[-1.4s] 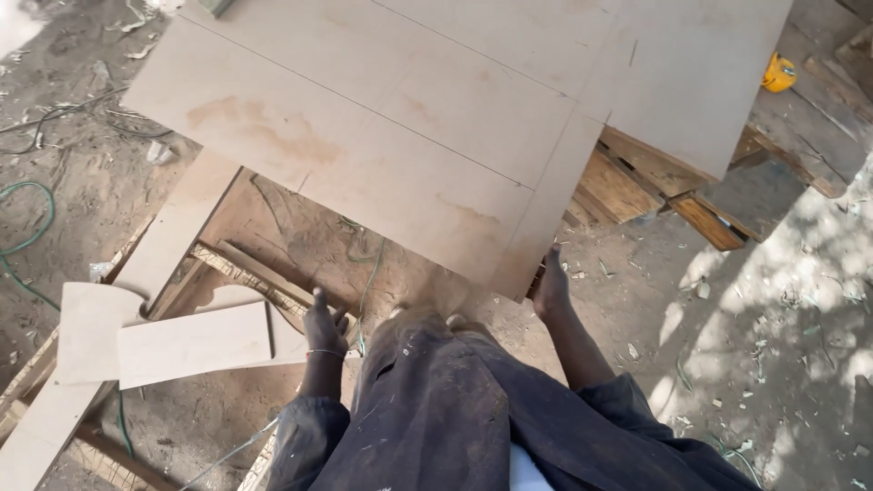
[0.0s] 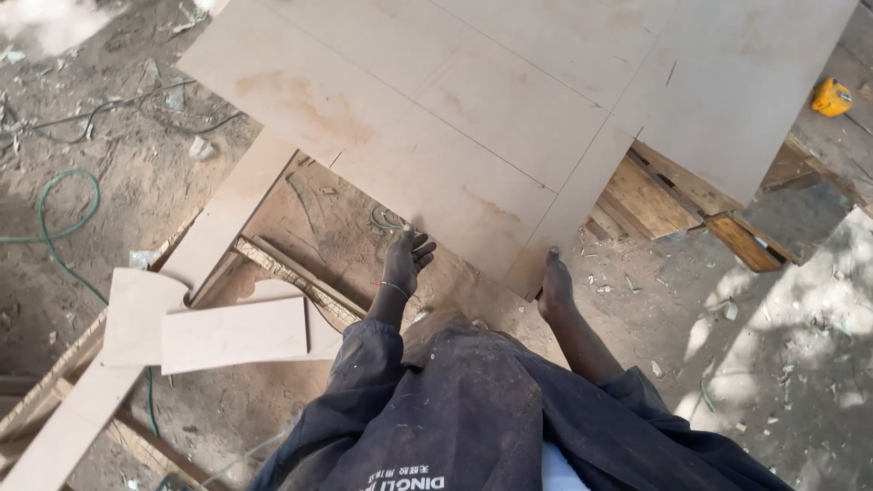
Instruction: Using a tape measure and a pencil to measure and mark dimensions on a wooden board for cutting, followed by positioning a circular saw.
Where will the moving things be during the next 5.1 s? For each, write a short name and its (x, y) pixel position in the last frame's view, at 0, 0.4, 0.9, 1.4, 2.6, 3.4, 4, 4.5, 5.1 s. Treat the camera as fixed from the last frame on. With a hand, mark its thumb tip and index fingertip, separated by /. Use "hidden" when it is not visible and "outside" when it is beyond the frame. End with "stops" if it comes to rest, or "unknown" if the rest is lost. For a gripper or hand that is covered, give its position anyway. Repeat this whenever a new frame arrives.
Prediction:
yellow circular saw: hidden outside outside outside outside (419, 397) (521, 395) (476, 370) (462, 379)
large pencil-marked wooden board: (484, 89) (493, 81) (446, 54) stops
left hand: (408, 225)/(413, 227) (417, 249)/(415, 257) (396, 293)/(394, 298) (350, 353)/(352, 355) outside (278, 380)/(280, 367) (398, 251)/(378, 246) (373, 182)/(384, 197) (382, 175)/(391, 185)
right hand: (554, 244)/(545, 253) (553, 248)/(545, 257) (569, 258)/(542, 269) (514, 289)/(503, 305) outside (388, 456)/(398, 430) (504, 409)/(523, 398) (473, 365)/(514, 358) (439, 377)/(478, 377)

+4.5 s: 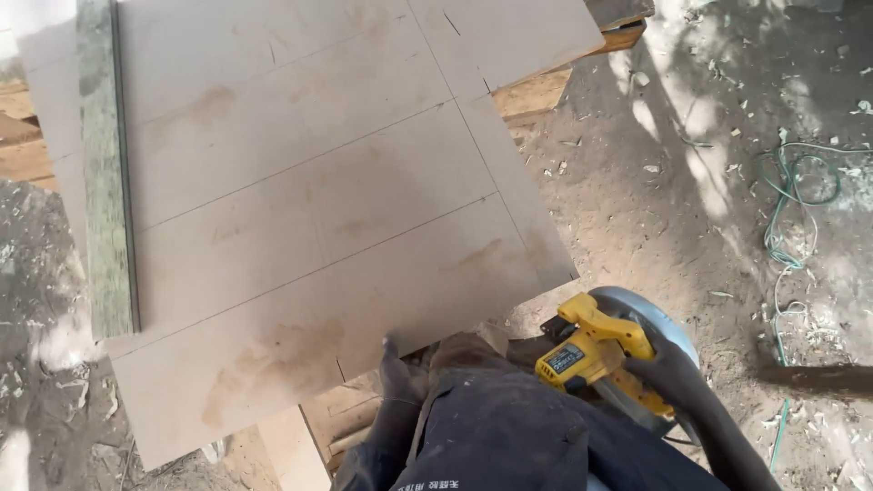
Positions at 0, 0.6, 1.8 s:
yellow circular saw: (610, 348) (633, 389) (605, 363)
left hand: (386, 336)/(402, 331) (378, 318)/(388, 311) (369, 316)/(380, 314)
right hand: (626, 365)/(634, 318) (631, 412)/(643, 370) (557, 388)/(561, 334)

